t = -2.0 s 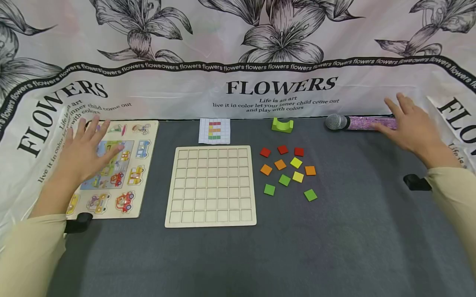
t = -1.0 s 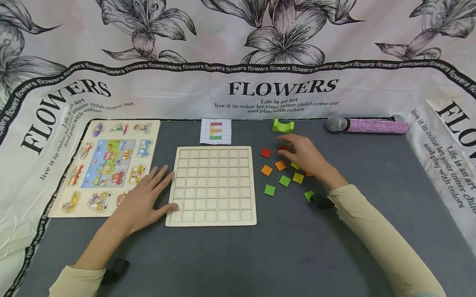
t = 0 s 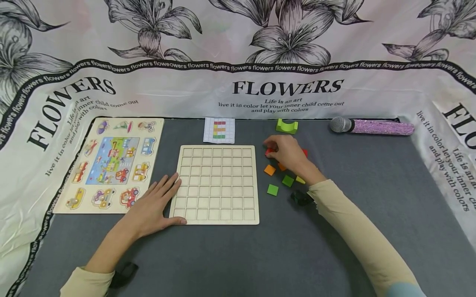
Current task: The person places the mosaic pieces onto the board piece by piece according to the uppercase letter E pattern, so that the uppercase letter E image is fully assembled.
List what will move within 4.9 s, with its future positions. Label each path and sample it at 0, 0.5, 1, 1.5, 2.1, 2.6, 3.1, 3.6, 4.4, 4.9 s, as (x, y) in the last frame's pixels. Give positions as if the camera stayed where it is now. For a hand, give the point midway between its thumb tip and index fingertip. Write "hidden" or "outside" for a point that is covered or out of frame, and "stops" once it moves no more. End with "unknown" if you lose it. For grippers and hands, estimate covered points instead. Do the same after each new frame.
red square mosaic tile: (269, 153) (242, 153) (209, 157) stops
red square mosaic tile: (287, 150) (287, 150) (287, 150) (287, 150) (287, 150) (286, 150) (285, 151) (286, 150) (244, 156) (217, 156)
right hand: (269, 150) (243, 147) (212, 152) (206, 157) (209, 156) (258, 144) (286, 147) (287, 148) (245, 151) (220, 154)

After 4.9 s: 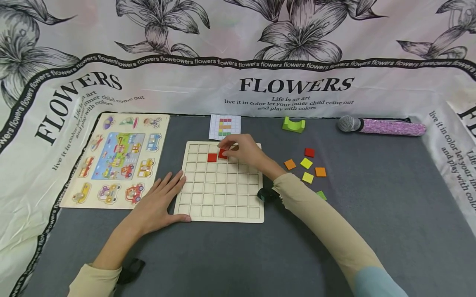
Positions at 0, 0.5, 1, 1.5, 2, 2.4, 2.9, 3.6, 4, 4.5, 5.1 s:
red square mosaic tile: (309, 153) (309, 153) (309, 153) (309, 153) (309, 153) (308, 152) (309, 151) (273, 150) (239, 154) (232, 159) (232, 159)
right hand: (225, 152) (222, 155) (223, 155) (224, 154) (281, 145) (310, 148) (309, 149) (275, 146) (242, 149) (232, 154) (235, 153)

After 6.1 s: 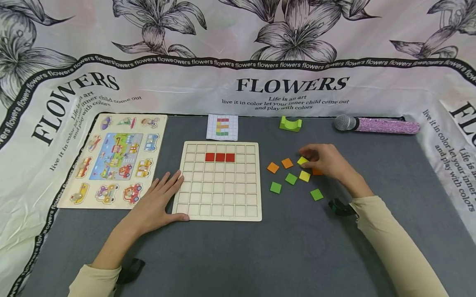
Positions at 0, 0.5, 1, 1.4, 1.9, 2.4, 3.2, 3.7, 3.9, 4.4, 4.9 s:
yellow square mosaic tile: (303, 161) (301, 160) (265, 156) (228, 162) (207, 166) stops
orange square mosaic tile: (286, 163) (286, 163) (286, 163) (286, 163) (286, 163) (286, 163) (286, 163) (286, 163) (286, 163) (287, 165) (261, 160)
right hand: (303, 159) (302, 155) (267, 151) (228, 156) (208, 162) (209, 163) (211, 162) (264, 155) (282, 159) (288, 161) (262, 157)

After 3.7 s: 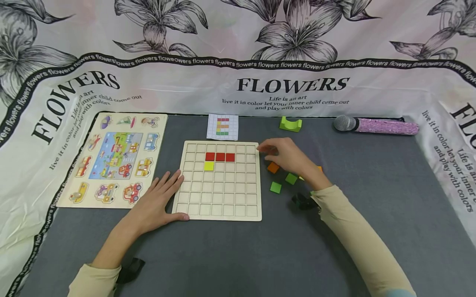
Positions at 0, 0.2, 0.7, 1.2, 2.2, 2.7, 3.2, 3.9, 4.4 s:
orange square mosaic tile: (287, 163) (287, 163) (288, 164) (262, 160) (208, 174) stops
right hand: (264, 155) (282, 159) (288, 161) (263, 157) (209, 171) (208, 173) (208, 174) (261, 159) (272, 166)

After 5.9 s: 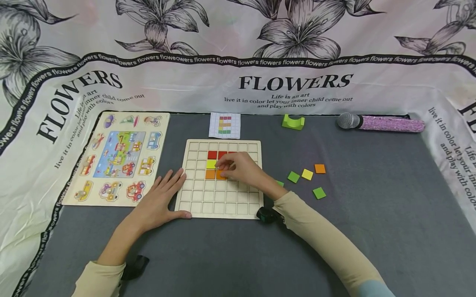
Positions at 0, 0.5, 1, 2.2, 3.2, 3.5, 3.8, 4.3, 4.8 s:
orange square mosaic tile: (320, 168) (320, 168) (320, 168) (320, 169) (246, 168) (232, 174) stops
right hand: (222, 171) (222, 171) (222, 173) (320, 166) (247, 163) (233, 169) (232, 171) (232, 171) (280, 161)

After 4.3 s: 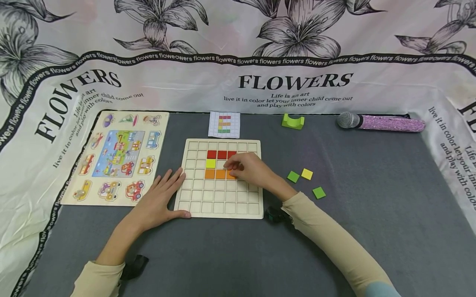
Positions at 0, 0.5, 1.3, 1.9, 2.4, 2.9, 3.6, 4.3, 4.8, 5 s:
yellow square mosaic tile: (307, 174) (308, 174) (310, 174) (274, 163) (236, 177) (211, 183) stops
right hand: (231, 171) (279, 161) (308, 169) (272, 160) (234, 172) (210, 179) (207, 182) (207, 181) (222, 174) (250, 167)

